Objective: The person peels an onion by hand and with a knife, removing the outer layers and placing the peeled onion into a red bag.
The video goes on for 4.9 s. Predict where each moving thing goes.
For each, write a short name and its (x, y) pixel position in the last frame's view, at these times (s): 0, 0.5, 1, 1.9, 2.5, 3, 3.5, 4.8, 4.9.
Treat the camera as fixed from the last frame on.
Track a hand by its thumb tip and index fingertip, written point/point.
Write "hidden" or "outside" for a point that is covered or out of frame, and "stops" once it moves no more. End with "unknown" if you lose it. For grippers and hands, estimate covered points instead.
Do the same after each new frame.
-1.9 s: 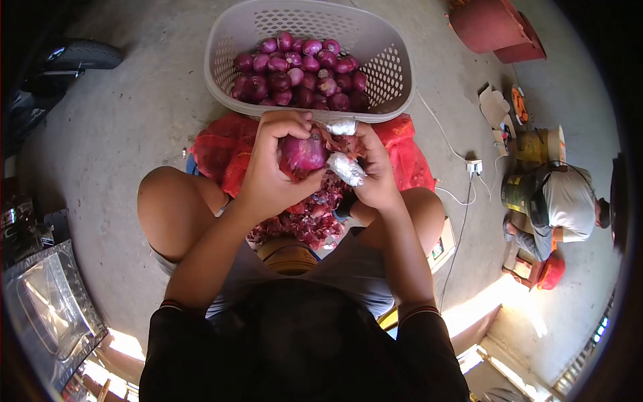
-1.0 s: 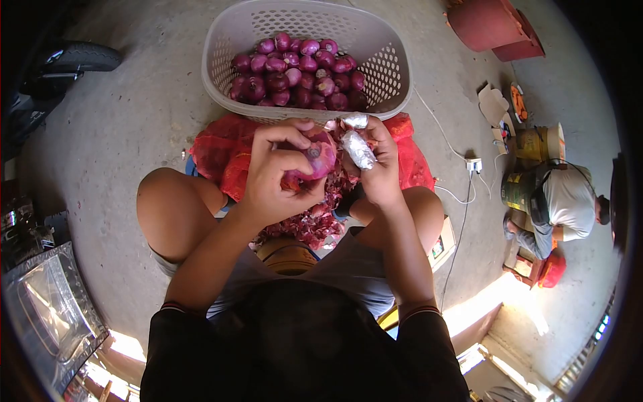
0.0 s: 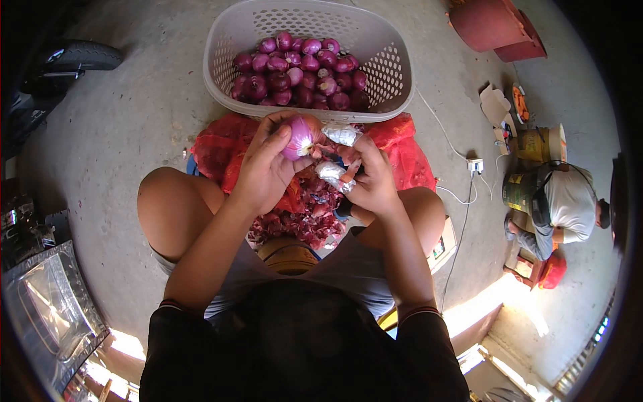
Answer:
red onion: (300, 137) (305, 142) (302, 135) (298, 141) (285, 132) (302, 135) (301, 136) (306, 135) (304, 130)
small dark-handled knife: hidden hidden hidden (338, 186) (334, 180) (330, 158) (334, 157) (341, 154) (342, 156)
left hand: (278, 124)/(299, 116) (279, 129)/(304, 121) (269, 119)/(306, 115) (322, 174)/(301, 112) (298, 147)/(286, 112) (308, 148)/(303, 115) (298, 134)/(299, 113) (280, 121)/(308, 119) (287, 119)/(300, 107)
right hand: (329, 175)/(336, 140) (321, 171)/(329, 138) (336, 169)/(344, 130) (325, 199)/(338, 127) (323, 194)/(332, 141) (338, 175)/(333, 144) (336, 169)/(332, 145) (342, 171)/(344, 141) (343, 175)/(347, 137)

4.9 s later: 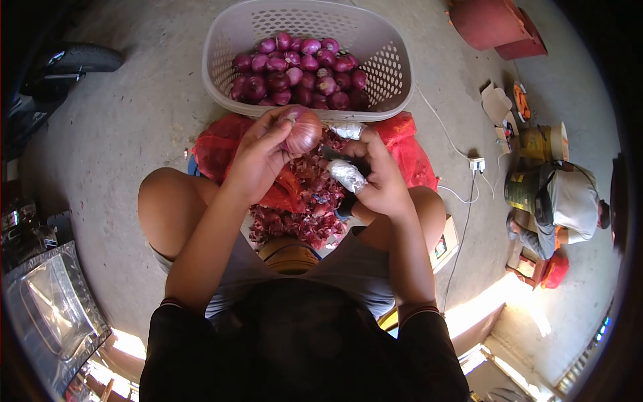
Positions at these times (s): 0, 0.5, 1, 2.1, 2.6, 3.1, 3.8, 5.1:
small dark-handled knife: (339, 156) (332, 153) (339, 142) (347, 132) (335, 151) (346, 133) (337, 149) (344, 135)
left hand: (282, 120)/(296, 107) (305, 139)/(296, 108) (305, 139)/(292, 111) (309, 146)/(290, 112) (311, 149)/(293, 112) (311, 148)/(294, 115) (312, 152)/(301, 117) (308, 153)/(300, 113)
right hand: (340, 175)/(344, 136) (331, 176)/(336, 137) (328, 160)/(339, 132) (342, 150)/(353, 117) (327, 168)/(336, 135) (335, 158)/(348, 127) (331, 166)/(338, 135) (337, 149)/(345, 120)

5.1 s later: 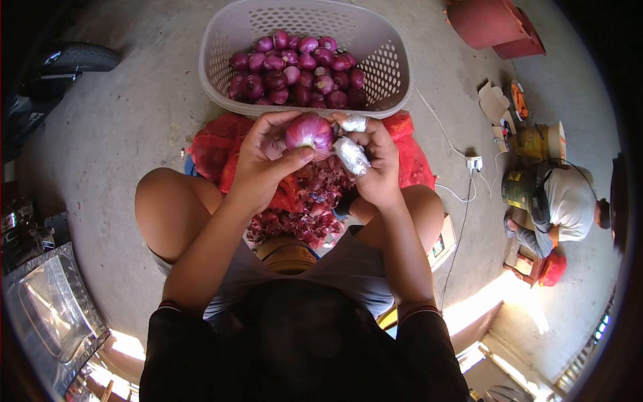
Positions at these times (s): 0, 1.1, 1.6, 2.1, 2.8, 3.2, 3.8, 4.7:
red onion: (309, 136) (291, 134) (297, 144) (298, 153) (299, 152) (304, 152) (303, 158) (302, 158)
small dark-handled knife: (344, 135) (339, 158) (335, 161) (336, 162) (355, 138) (344, 163) (344, 165) (349, 166)
left hand: (307, 152)/(299, 113) (274, 127)/(291, 107) (274, 116)/(314, 140) (282, 120)/(322, 148) (302, 157)/(315, 152) (306, 142)/(317, 141) (310, 145)/(313, 153) (304, 145)/(316, 135)
right hand: (336, 149)/(344, 119) (327, 170)/(336, 134) (328, 176)/(332, 139) (323, 174)/(322, 152) (348, 154)/(357, 125) (339, 176)/(341, 136) (336, 178)/(334, 146) (334, 180)/(337, 139)

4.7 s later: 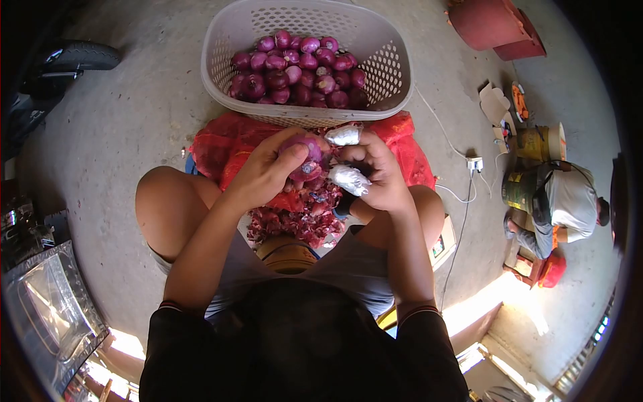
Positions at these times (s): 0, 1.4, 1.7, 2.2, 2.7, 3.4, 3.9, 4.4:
small dark-handled knife: (351, 165) (363, 163) (352, 168) (351, 165) (362, 159) (351, 163) (355, 172) (351, 168)
left hand: (306, 143)/(317, 134) (305, 152)/(316, 145) (311, 157)/(319, 142) (311, 159)/(311, 155) (310, 165)/(315, 141) (310, 162)/(313, 140) (313, 168)/(317, 147) (309, 162)/(311, 146)
right hand: (336, 179)/(339, 138) (344, 176)/(348, 134) (334, 182)/(336, 139) (334, 175)/(331, 145) (344, 170)/(347, 132) (331, 175)/(332, 143) (338, 187)/(343, 141) (332, 181)/(331, 149)

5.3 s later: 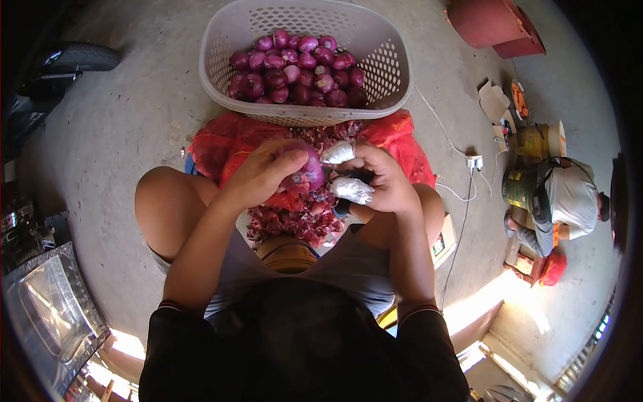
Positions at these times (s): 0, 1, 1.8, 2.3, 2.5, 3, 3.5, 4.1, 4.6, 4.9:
left hand: (305, 154)/(313, 163) (306, 158)/(318, 154) (307, 167)/(313, 146) (310, 166)/(313, 146) (311, 172)/(316, 146) (317, 184)/(323, 135) (313, 183)/(323, 134) (314, 186)/(326, 136) (313, 180)/(322, 130) (311, 179)/(322, 129)
right hand: (335, 191)/(331, 151) (330, 187)/(331, 146) (343, 183)/(346, 143) (333, 177)/(336, 142) (344, 170)/(349, 140) (339, 185)/(342, 131) (335, 174)/(337, 144) (344, 168)/(345, 132) (337, 172)/(335, 134) (337, 172)/(334, 134)

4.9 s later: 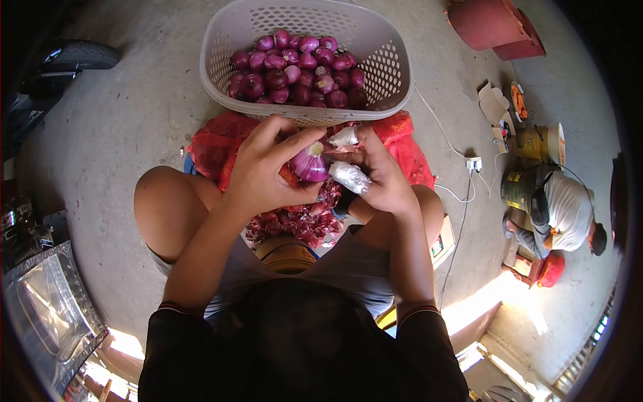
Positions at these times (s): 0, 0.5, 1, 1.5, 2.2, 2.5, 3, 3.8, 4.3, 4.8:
red onion: (310, 162) (315, 166) (314, 160) (313, 154) (299, 131) (294, 129) (294, 135) (289, 112) (292, 130) (292, 120)
small dark-handled knife: hidden hidden hidden hidden (342, 179) (344, 166) (346, 163) (343, 163) (330, 166) (345, 153)
left hand: (312, 181)/(324, 131) (317, 182)/(327, 134) (316, 177)/(323, 129) (317, 179)/(319, 123) (281, 131)/(307, 117) (271, 120)/(309, 129) (280, 132)/(307, 136) (272, 96)/(311, 114) (258, 106)/(313, 125) (267, 96)/(312, 129)
right hand: (338, 174)/(336, 135) (338, 171)/(339, 146) (341, 175)/(345, 138) (349, 172)/(356, 139) (347, 190)/(349, 152) (346, 178)/(348, 142) (347, 177)/(348, 144) (346, 179)/(347, 143) (330, 186)/(340, 141) (339, 173)/(354, 131)

